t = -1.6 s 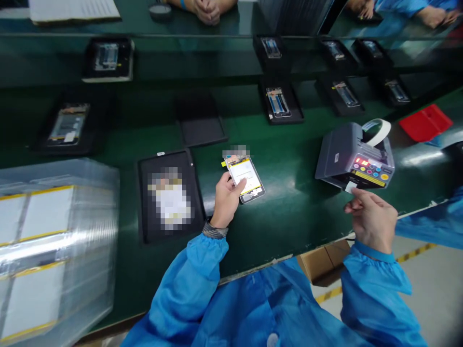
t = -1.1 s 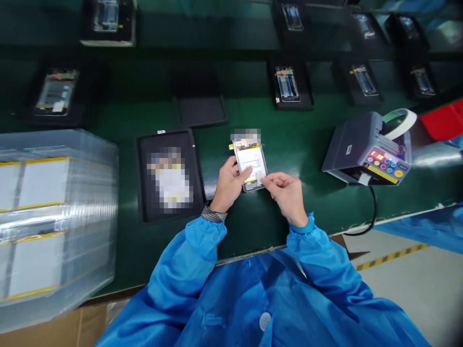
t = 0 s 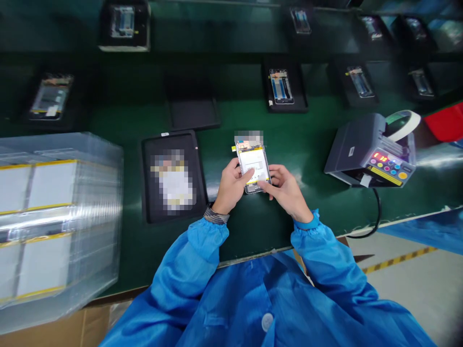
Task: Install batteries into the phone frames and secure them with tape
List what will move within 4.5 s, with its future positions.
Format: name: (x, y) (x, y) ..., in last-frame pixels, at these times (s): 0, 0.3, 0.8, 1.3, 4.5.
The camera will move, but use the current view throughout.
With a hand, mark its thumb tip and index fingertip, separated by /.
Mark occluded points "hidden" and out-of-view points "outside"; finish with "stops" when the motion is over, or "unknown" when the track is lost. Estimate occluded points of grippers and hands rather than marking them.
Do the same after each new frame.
phone frame with white battery: (252, 165) (252, 164) (254, 163) (258, 160) (141, 88)
phone frame: (281, 86) (281, 86) (281, 86) (281, 86) (253, 134)
left hand: (259, 169)/(250, 159) (259, 169)/(250, 159) (259, 168)/(247, 158) (264, 168)/(251, 155) (39, 135)/(17, 173)
right hand: (257, 183)/(265, 173) (256, 177)/(258, 174) (253, 176)/(255, 173) (259, 179)/(257, 175) (266, 145)/(264, 137)

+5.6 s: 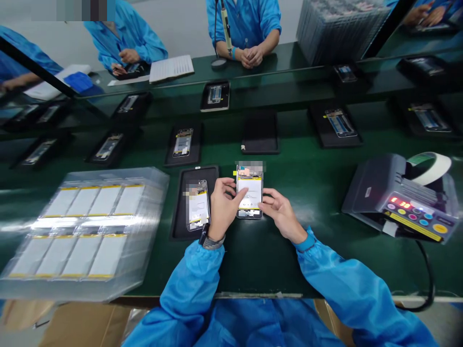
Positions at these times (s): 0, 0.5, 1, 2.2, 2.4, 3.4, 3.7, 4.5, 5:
phone frame: (250, 192) (264, 201) (260, 203) (259, 207) (260, 206) (264, 204) (272, 204) (267, 203) (268, 203)
white battery with yellow edges: (250, 194) (264, 207) (260, 209) (259, 213) (260, 212) (263, 210) (272, 209) (268, 205) (268, 206)
small piece of white tape: (390, 227) (390, 227) (390, 227) (390, 227) (390, 227) (390, 227) (390, 227) (390, 227) (342, 231)
left hand: (246, 188)/(235, 183) (267, 197)/(262, 193) (263, 196)/(259, 197) (263, 196)/(259, 198) (264, 195)/(260, 198) (264, 196)/(261, 199) (273, 205)/(268, 198) (267, 201)/(265, 195) (268, 202)/(266, 196)
right hand: (259, 205)/(259, 192) (267, 191)/(267, 190) (266, 194)/(266, 196) (263, 197)/(269, 204) (263, 197)/(269, 204) (267, 194)/(272, 200) (275, 188)/(279, 193) (390, 226)/(391, 236) (344, 234)/(347, 236)

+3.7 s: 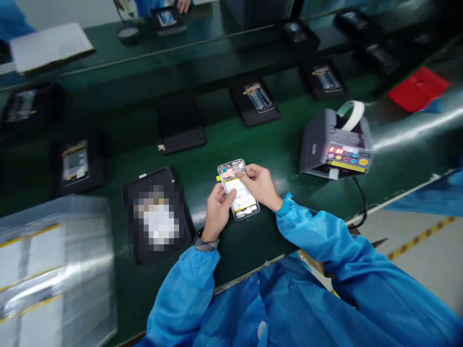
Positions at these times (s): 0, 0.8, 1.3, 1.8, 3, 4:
phone frame: (238, 189) (228, 192) (225, 195) (222, 195) (224, 196) (209, 193)
white battery with yellow edges: (239, 194) (229, 194) (226, 197) (223, 199) (225, 199) (210, 196)
small piece of white tape: (333, 173) (335, 174) (303, 190) (245, 204) (244, 208) hidden
left hand: (238, 190)/(233, 184) (232, 187)/(230, 181) (233, 188)/(231, 182) (232, 188)/(230, 182) (232, 189)/(231, 183) (215, 183)/(213, 176)
right hand: (236, 172)/(242, 175) (335, 173)/(337, 181) (305, 192)/(307, 193) (244, 206)/(251, 208) (237, 210)/(246, 207) (223, 208)/(227, 201)

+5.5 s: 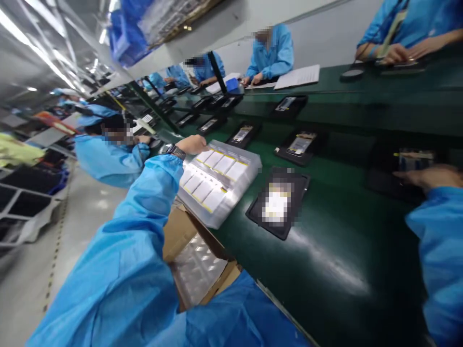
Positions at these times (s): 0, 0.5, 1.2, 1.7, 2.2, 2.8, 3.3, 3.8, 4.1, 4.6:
phone frame: (412, 162) (393, 160) (380, 185) (379, 226) (389, 228) (393, 239) (376, 242) stops
white battery with yellow edges: hidden hidden (266, 151) (352, 220) (352, 224) (360, 239) (349, 245) stops
right hand: (387, 162)/(453, 168) (380, 166)/(448, 153) (381, 189)/(385, 189) (371, 234)/(365, 227) (367, 238)/(362, 230) (380, 234)/(374, 234) (370, 235)/(372, 254) (370, 236)/(373, 255) (371, 238)/(370, 253) (367, 238)/(370, 253)

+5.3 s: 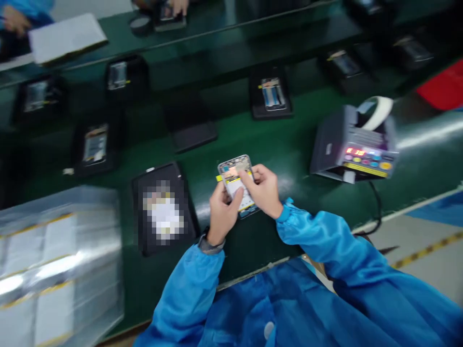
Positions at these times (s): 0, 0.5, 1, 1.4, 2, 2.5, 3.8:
small piece of white tape: (349, 176) (349, 176) (352, 177) (348, 182) (255, 202) (255, 203) hidden
left hand: (245, 188)/(239, 178) (242, 187)/(239, 178) (249, 193)/(245, 181) (249, 193)/(245, 181) (247, 193)/(243, 181) (247, 192)/(243, 180) (235, 191)/(232, 178)
right hand: (239, 171)/(247, 178) (374, 188)/(366, 194) (353, 177)/(354, 184) (344, 184)/(347, 189) (255, 204)/(260, 207) (256, 204)/(260, 207) (238, 208)/(243, 202)

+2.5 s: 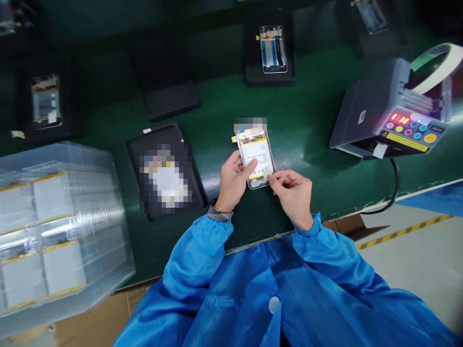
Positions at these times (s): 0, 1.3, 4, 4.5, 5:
phone frame: (255, 156) (246, 154) hidden (49, 60) (49, 60)
phone frame: (273, 48) (273, 48) (277, 83) (243, 140) (233, 136)
white battery with yellow edges: (256, 159) (247, 157) hidden (51, 65) (51, 65)
left hand: (260, 161)/(254, 149) (250, 158)/(243, 145) unknown
right hand: (269, 176)/(272, 179) (253, 176)/(255, 173) (254, 88)/(262, 90) (248, 144)/(248, 140) (246, 148)/(245, 144)

